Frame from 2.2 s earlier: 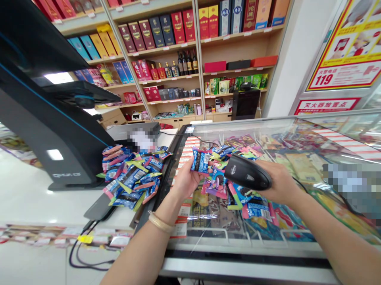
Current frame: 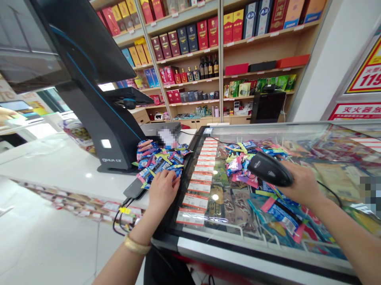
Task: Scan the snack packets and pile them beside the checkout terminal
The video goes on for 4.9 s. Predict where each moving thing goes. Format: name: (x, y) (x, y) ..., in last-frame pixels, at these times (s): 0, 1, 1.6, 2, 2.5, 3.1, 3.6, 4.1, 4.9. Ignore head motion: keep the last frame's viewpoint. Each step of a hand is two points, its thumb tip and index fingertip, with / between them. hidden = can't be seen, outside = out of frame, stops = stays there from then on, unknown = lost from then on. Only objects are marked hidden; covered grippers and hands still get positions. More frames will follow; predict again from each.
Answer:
black handheld barcode scanner: (270, 169) (270, 179) (264, 182) (260, 182) (255, 181) (286, 160) (279, 164) (277, 167) (272, 176)
small blue snack packet: hidden (212, 163) (220, 161) (222, 159) (226, 158) (235, 163) hidden hidden hidden
blue snack packet with green ends: hidden (179, 170) (179, 170) (179, 170) (179, 170) (179, 170) (179, 170) (187, 165) (203, 157)
left hand: (177, 177)/(175, 181) (219, 167)/(218, 161) (218, 170)/(220, 154) (216, 160)/(223, 157) (218, 162)/(228, 159) (235, 168)/(230, 157) (245, 185)/(244, 166) (185, 171)/(184, 163) (199, 150)/(207, 152)
right hand: (271, 177)/(269, 169) (271, 184)/(265, 176) (266, 186)/(260, 177) (264, 186)/(258, 178) (263, 186)/(256, 180) (281, 170)/(284, 158) (278, 172)/(278, 160) (277, 175)/(277, 167) (273, 183)/(267, 172)

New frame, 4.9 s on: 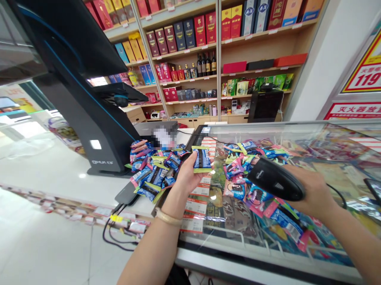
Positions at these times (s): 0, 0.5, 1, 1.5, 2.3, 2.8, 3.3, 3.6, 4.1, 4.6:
black handheld barcode scanner: (275, 180) (265, 184) (265, 184) (291, 158) (276, 169) (271, 174) (268, 179) (262, 182) (266, 178) (289, 157)
blue snack packet with green ends: (202, 159) (219, 168) (220, 168) (257, 168) hidden hidden hidden hidden hidden hidden
blue snack packet with green ends: hidden hidden hidden hidden hidden (160, 172) (202, 163) (219, 171) (219, 172) (257, 164)
left hand: (197, 151)/(205, 153) (214, 157)/(223, 158) (215, 157)/(224, 161) (258, 180)/(261, 170) (176, 166)/(173, 156) (163, 175)/(160, 162) (205, 162)/(201, 148) (226, 176)/(220, 154) (228, 177)/(221, 155) (264, 171)/(258, 149)
right hand: (276, 186)/(270, 175) (272, 190)/(261, 180) (270, 189)/(264, 182) (290, 169)/(290, 154) (278, 178)/(274, 168) (271, 183)/(268, 172) (273, 187)/(265, 175) (272, 190)/(261, 181) (275, 184)/(266, 176) (291, 167)/(289, 153)

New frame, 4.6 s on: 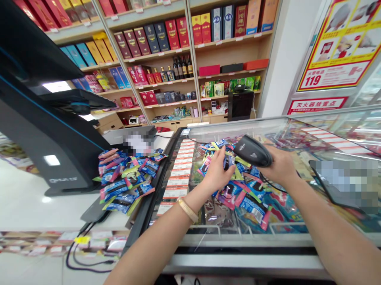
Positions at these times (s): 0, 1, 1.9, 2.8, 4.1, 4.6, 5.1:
black handheld barcode scanner: (252, 151) (240, 167) (238, 171) (234, 173) (244, 165) (239, 169) (237, 172)
blue snack packet with pink ends: hidden (147, 188) (191, 164) (198, 168) hidden hidden hidden
blue snack packet with green ends: hidden hidden (122, 203) (122, 203) (125, 208) (133, 194) (152, 168)
left hand: (234, 167)/(228, 147) (147, 190)/(150, 186) (192, 169)/(188, 159) (199, 175)/(194, 163) (120, 214)/(134, 188) (134, 199)/(142, 190) (152, 167)/(155, 164)
right hand: (254, 160)/(252, 148) (241, 173)/(240, 166) (239, 178)/(236, 169) (239, 179)/(234, 173) (245, 170)/(244, 162) (239, 175)/(239, 168) (240, 177)/(235, 169)

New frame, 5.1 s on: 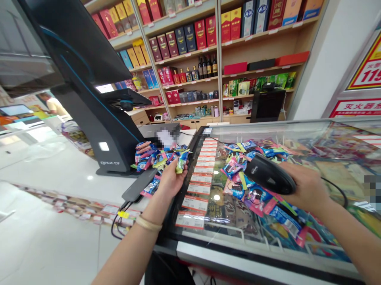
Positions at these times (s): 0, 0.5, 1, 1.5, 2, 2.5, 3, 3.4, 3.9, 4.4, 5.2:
black handheld barcode scanner: (269, 175) (263, 179) (274, 169) (289, 153) (287, 158) (274, 169) (269, 176) (258, 182) (264, 177) (295, 152) (285, 158)
blue snack packet with green ends: (182, 161) (221, 158) (225, 161) (253, 153) hidden hidden hidden hidden hidden hidden hidden
blue snack packet with pink ends: (151, 188) (151, 188) (151, 188) (151, 188) (154, 188) (157, 188) (201, 159) (226, 163) (226, 164) (264, 158) hidden
left hand: (179, 160)/(182, 157) (222, 163)/(222, 156) (222, 157)/(223, 160) (249, 149)/(249, 146) (177, 176)/(175, 166) (160, 189)/(155, 183) (205, 167)/(195, 154) (225, 170)/(220, 157) (228, 172)/(221, 159) (263, 169)/(262, 153) (180, 165)/(169, 152)
right hand: (273, 181)/(267, 171) (269, 186)/(262, 176) (278, 176)/(273, 166) (292, 163)/(291, 153) (286, 168)/(288, 157) (274, 176)/(275, 169) (273, 182)/(267, 173) (268, 188)/(259, 180) (271, 182)/(264, 174) (294, 162)/(296, 154) (287, 167)/(284, 155)

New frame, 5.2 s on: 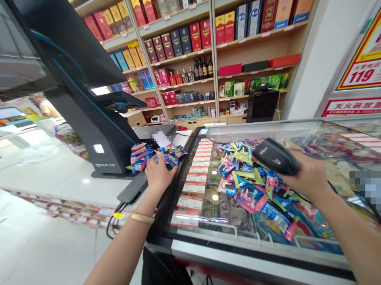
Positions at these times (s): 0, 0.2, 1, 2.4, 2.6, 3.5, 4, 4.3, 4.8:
black handheld barcode scanner: (275, 157) (272, 162) (264, 172) (268, 164) (279, 154) (285, 153) (277, 161) (276, 162) (271, 168)
blue snack packet with green ends: hidden (157, 164) (189, 156) (214, 163) (236, 170) hidden hidden hidden hidden
left hand: (175, 166)/(164, 153) (168, 173)/(156, 160) (182, 149)/(197, 146) (215, 159)/(212, 147) (243, 175)/(241, 152) (203, 155)/(199, 142) (175, 165)/(166, 157) (173, 165)/(171, 159) (194, 156)/(186, 150)
right hand: (277, 166)/(274, 154) (274, 169)/(269, 158) (267, 178)/(262, 169) (270, 172)/(266, 163) (279, 164)/(278, 152) (283, 161)/(286, 156) (277, 168)/(280, 167) (277, 169)/(277, 166) (272, 174)/(267, 165)

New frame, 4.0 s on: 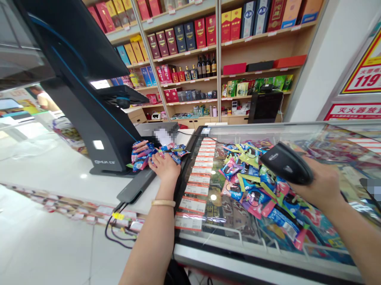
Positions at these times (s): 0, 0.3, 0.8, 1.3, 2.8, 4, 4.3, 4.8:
black handheld barcode scanner: (286, 164) (285, 165) (281, 171) (265, 180) (285, 165) (270, 177) (271, 177) (293, 158)
blue snack packet with pink ends: hidden hidden (196, 154) (219, 167) (233, 175) stops
blue snack packet with pink ends: hidden hidden hidden hidden hidden hidden (217, 158) (233, 157)
left hand: (177, 164)/(167, 156) (175, 164)/(173, 158) (198, 155)/(190, 149) (222, 168)/(213, 156) (178, 161)/(170, 158) unknown
right hand: (286, 172)/(289, 170) (286, 173)/(286, 170) (281, 178)/(276, 168) (271, 186)/(264, 178) (287, 172)/(286, 165) (272, 184)/(267, 175) (273, 184)/(269, 175) (291, 167)/(291, 158)

